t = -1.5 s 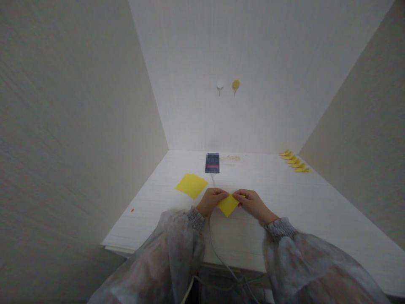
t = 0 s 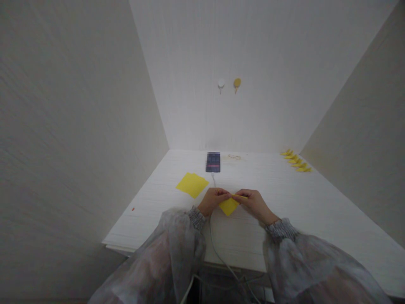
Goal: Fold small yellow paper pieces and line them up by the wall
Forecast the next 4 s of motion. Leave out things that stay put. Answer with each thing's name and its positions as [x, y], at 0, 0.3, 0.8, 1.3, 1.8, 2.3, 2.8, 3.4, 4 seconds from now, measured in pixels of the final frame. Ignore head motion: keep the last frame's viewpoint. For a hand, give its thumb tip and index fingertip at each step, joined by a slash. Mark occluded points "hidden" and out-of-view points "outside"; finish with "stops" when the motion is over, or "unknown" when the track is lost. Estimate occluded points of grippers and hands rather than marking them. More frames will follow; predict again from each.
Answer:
folded yellow paper: [229, 206] [229, 207] [229, 209] [228, 206] [227, 206] [224, 202] [228, 207] [231, 208] [229, 193]
left hand: [231, 195]/[232, 197] [232, 197]/[231, 198] [232, 199]/[232, 200] [230, 197]/[229, 198] [228, 197]/[228, 198] [223, 195]/[222, 194] [230, 199]/[229, 199] [231, 202]/[233, 199] [227, 188]/[225, 190]
right hand: [234, 196]/[234, 200] [233, 198]/[233, 202] [234, 200]/[233, 203] [236, 197]/[235, 202] [237, 197]/[238, 202] [247, 190]/[247, 194] [237, 196]/[236, 199] [237, 195]/[237, 197] [233, 204]/[231, 185]

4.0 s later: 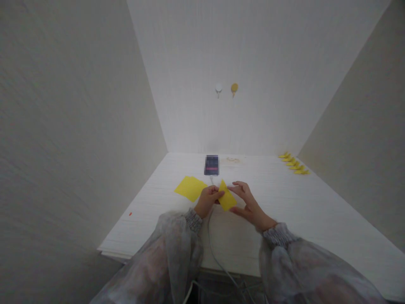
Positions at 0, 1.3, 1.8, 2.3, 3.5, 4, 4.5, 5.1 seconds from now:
folded yellow paper: [227, 197] [227, 192] [227, 188] [232, 198] [231, 203] stops
left hand: [225, 192]/[223, 193] [227, 195]/[227, 188] [225, 193]/[223, 182] [227, 194]/[230, 195] [228, 196]/[227, 197] stops
right hand: [230, 208]/[228, 188] [233, 197]/[229, 196] [236, 194]/[232, 193] [237, 192]/[234, 194] [232, 199]/[232, 199] [234, 197]/[230, 196] [233, 199]/[227, 198] [235, 200]/[232, 198]

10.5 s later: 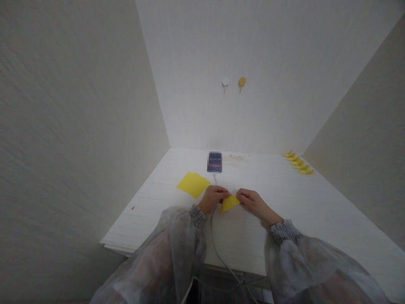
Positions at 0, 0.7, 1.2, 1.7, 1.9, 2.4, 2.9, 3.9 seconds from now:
folded yellow paper: [230, 203] [230, 190] [231, 188] [230, 190] [231, 190] [231, 190] [234, 193] [237, 198]
left hand: [231, 195]/[230, 195] [227, 187]/[225, 183] [232, 191]/[228, 189] [231, 190]/[227, 187] [231, 191]/[227, 187] [230, 190]/[227, 187] [233, 197]/[226, 182] [230, 188]/[234, 193]
right hand: [237, 196]/[238, 202] [231, 191]/[231, 195] [231, 194]/[229, 193] [230, 196]/[227, 192] [231, 196]/[228, 192] [232, 195]/[229, 191] [234, 193]/[232, 187] [238, 197]/[231, 190]

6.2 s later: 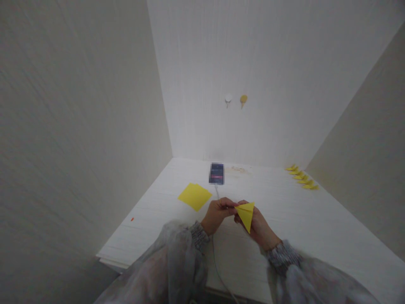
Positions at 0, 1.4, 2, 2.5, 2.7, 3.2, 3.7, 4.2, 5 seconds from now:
folded yellow paper: [246, 215] [243, 218] [238, 218] [236, 216] stops
left hand: [238, 211]/[237, 207] [233, 203]/[237, 207] [234, 205]/[237, 207] [234, 205]/[236, 208] [234, 205]/[235, 208] [233, 205]/[232, 209] [233, 205]/[229, 207] [237, 217]/[236, 208] [235, 215]/[234, 207]
right hand: [239, 208]/[239, 207] [241, 216]/[238, 212] [246, 215]/[235, 207] [241, 205]/[236, 206] [237, 206]/[235, 209] [236, 207]/[236, 211] [238, 207]/[237, 209] [240, 210]/[239, 214] [246, 210]/[248, 214]

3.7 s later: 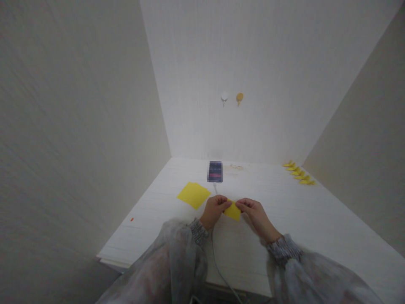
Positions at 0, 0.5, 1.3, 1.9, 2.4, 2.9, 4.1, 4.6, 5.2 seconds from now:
folded yellow paper: [233, 211] [236, 213] [234, 212] [238, 217] [239, 219] [237, 222] [234, 206] stops
left hand: [232, 202]/[228, 204] [235, 213]/[234, 205] [233, 211]/[233, 203] [237, 217]/[235, 208] [236, 221]/[230, 209] [236, 213]/[229, 206] [231, 203]/[223, 200] [235, 217]/[235, 208] [235, 218]/[236, 206]
right hand: [237, 203]/[235, 206] [238, 207]/[238, 211] [244, 206]/[247, 210] [238, 208]/[239, 212] [240, 209]/[241, 214] [234, 211]/[236, 213] [239, 207]/[239, 201] [241, 210]/[244, 206] [242, 209]/[244, 207]

